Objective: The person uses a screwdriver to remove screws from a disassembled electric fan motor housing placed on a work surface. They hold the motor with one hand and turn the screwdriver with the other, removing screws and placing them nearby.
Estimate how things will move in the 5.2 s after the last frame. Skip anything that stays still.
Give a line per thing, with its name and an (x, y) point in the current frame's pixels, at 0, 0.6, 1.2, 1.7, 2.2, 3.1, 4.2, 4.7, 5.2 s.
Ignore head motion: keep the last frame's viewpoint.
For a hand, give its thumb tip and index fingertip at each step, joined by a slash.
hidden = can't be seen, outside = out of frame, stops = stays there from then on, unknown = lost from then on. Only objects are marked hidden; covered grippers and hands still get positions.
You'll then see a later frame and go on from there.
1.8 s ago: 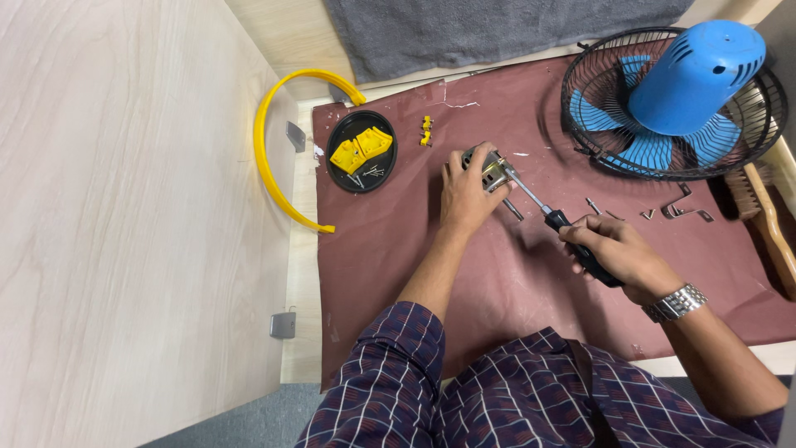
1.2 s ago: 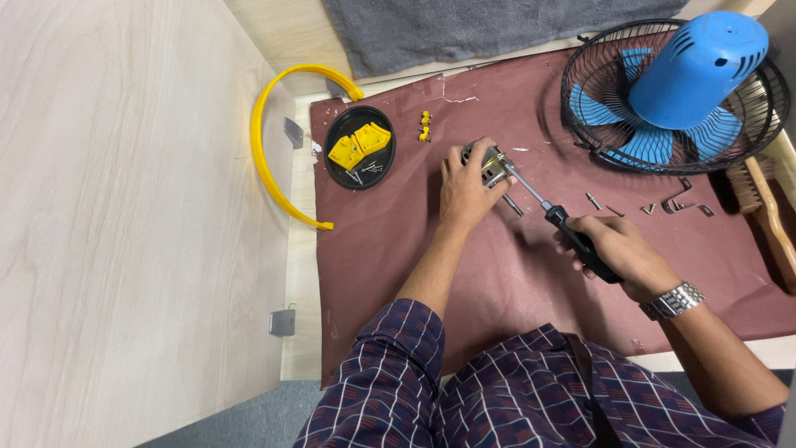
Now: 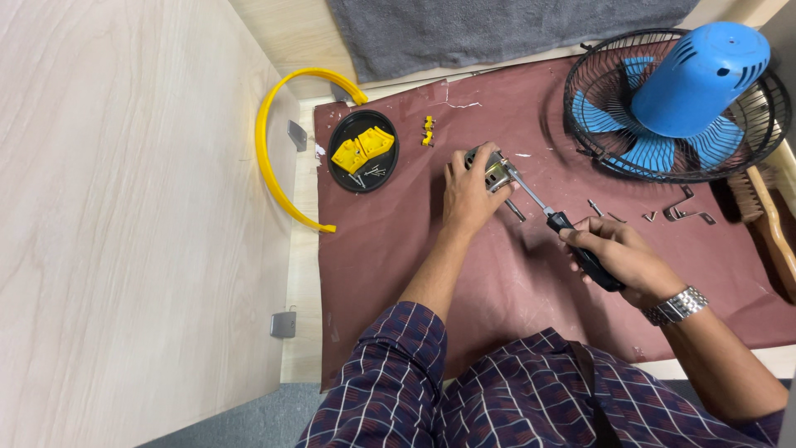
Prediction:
right hand: (565, 232)/(566, 244) (577, 228)/(560, 248) (568, 232)/(558, 248) (571, 234)/(565, 243) (573, 228)/(566, 239) (576, 229)/(563, 242) (583, 222)/(567, 243) (582, 222)/(569, 242) (577, 226)/(568, 237)

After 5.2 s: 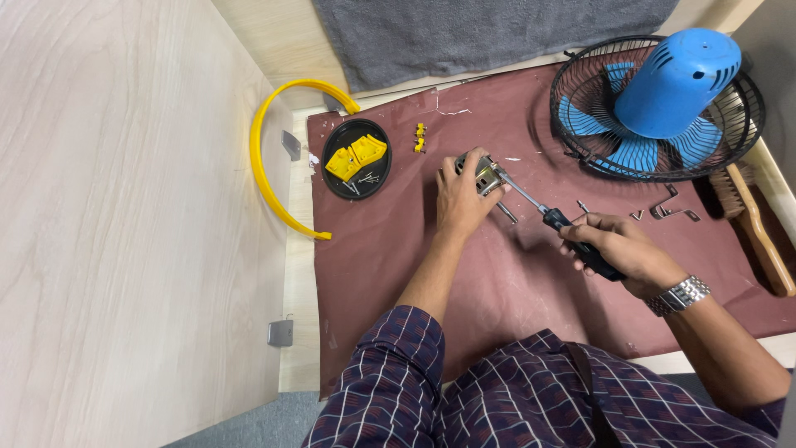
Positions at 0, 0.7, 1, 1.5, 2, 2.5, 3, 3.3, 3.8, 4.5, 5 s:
right hand: (569, 228)/(561, 240) (573, 228)/(561, 243) (566, 238)/(565, 247) (573, 228)/(559, 240) (567, 231)/(557, 249) (557, 239)/(559, 248) (565, 236)/(552, 253) (561, 236)/(556, 248) (556, 236)/(557, 250) (562, 233)/(549, 253) (558, 236)/(549, 250)

